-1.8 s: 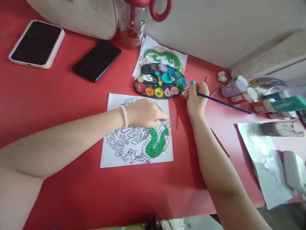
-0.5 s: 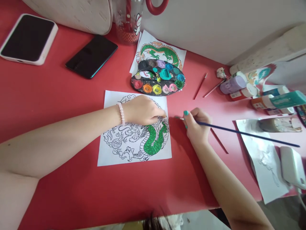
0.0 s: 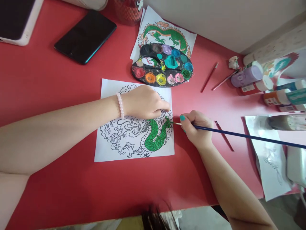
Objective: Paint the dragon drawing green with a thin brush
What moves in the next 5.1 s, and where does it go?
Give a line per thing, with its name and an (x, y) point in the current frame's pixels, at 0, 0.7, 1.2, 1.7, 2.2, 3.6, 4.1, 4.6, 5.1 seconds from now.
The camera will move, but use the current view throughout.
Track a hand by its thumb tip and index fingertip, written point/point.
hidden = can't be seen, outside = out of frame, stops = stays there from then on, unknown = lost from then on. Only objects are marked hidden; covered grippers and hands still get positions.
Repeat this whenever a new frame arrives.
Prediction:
long blue paintbrush: (234, 134) (229, 131) (226, 130) (224, 132) (223, 132) (220, 132) (218, 133) stops

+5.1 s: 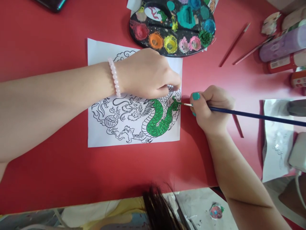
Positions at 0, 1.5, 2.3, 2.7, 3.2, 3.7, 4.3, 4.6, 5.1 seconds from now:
long blue paintbrush: (244, 114) (244, 110) (244, 111) (244, 111) (243, 111) (244, 111) (242, 112) (254, 119) (243, 135)
left hand: (167, 85)/(175, 88) (166, 85)/(175, 88) (165, 85)/(174, 87) (166, 84)/(174, 88) (166, 84)/(174, 88) (165, 84)/(174, 88) (165, 83)/(174, 88) (165, 84)/(173, 89) (178, 135)/(179, 129)
right hand: (193, 94)/(204, 109) (194, 95)/(206, 110) (195, 94)/(206, 111) (196, 93)/(205, 111) (195, 94)/(206, 111) (197, 93)/(206, 111) (197, 94)/(207, 111) (206, 98)/(207, 102) (223, 102)/(196, 104)

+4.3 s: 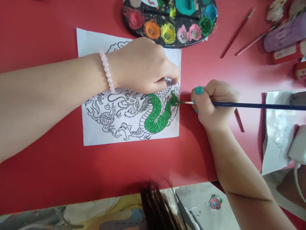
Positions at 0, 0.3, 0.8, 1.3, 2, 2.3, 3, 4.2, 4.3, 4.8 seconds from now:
long blue paintbrush: (245, 105) (258, 112) (245, 129) (222, 163) (253, 160) (248, 153) (246, 130) (243, 134) (243, 134) (245, 135)
paper with partly green dragon line drawing: (132, 89) (132, 89) (132, 89) (127, 96) (125, 98) (124, 94) stops
left hand: (162, 77)/(173, 82) (163, 77)/(172, 83) (176, 131)/(178, 125) (163, 143)/(166, 131) (156, 146)/(170, 123) stops
right hand: (197, 87)/(207, 106) (207, 91)/(208, 95) (224, 95)/(196, 98) (190, 132)/(179, 125) (181, 124)/(189, 125) (181, 121)/(188, 128) (188, 111)/(190, 124) (188, 109)/(192, 126) stops

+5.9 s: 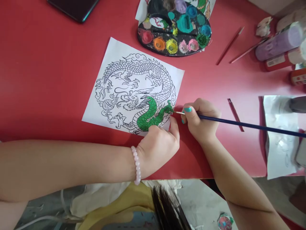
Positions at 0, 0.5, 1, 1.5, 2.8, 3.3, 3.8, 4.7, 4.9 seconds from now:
long blue paintbrush: (238, 123) (253, 125) (245, 119) (234, 116) (245, 89) (231, 91) (237, 94) (230, 86) (259, 55)
paper with partly green dragon line drawing: (136, 91) (136, 91) (136, 91) (134, 94) (144, 98) stops
left hand: (160, 136)/(172, 118) (161, 136)/(172, 118) (168, 139)/(171, 125) (175, 142)/(176, 120) (155, 74)/(161, 69) (153, 75)/(160, 73) (148, 69)/(157, 66) (149, 62)/(156, 65) (150, 63)/(156, 65)
right hand: (183, 105)/(189, 117) (186, 104)/(189, 117) (187, 104)/(192, 117) (187, 106)/(191, 117) (203, 75)/(205, 92) (191, 84)/(198, 95) (197, 80)/(201, 96) (220, 58)/(212, 52) (236, 39)/(219, 42)

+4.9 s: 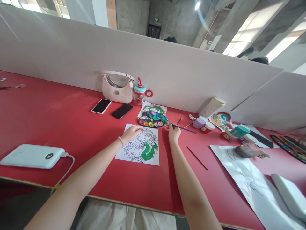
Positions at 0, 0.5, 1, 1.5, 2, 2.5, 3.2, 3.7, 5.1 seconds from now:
long blue paintbrush: (182, 128) (178, 125) (178, 125) (176, 125) (177, 124) (178, 125) (176, 123) (179, 125) (184, 128)

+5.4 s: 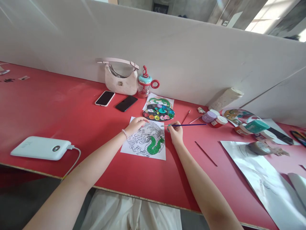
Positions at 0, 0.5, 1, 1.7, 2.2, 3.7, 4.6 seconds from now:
long blue paintbrush: (185, 125) (179, 129) (177, 131) (181, 130) (178, 132) stops
left hand: (145, 122)/(149, 123) (137, 112)/(135, 117) stops
right hand: (169, 127)/(171, 126) (164, 135)/(166, 134) stops

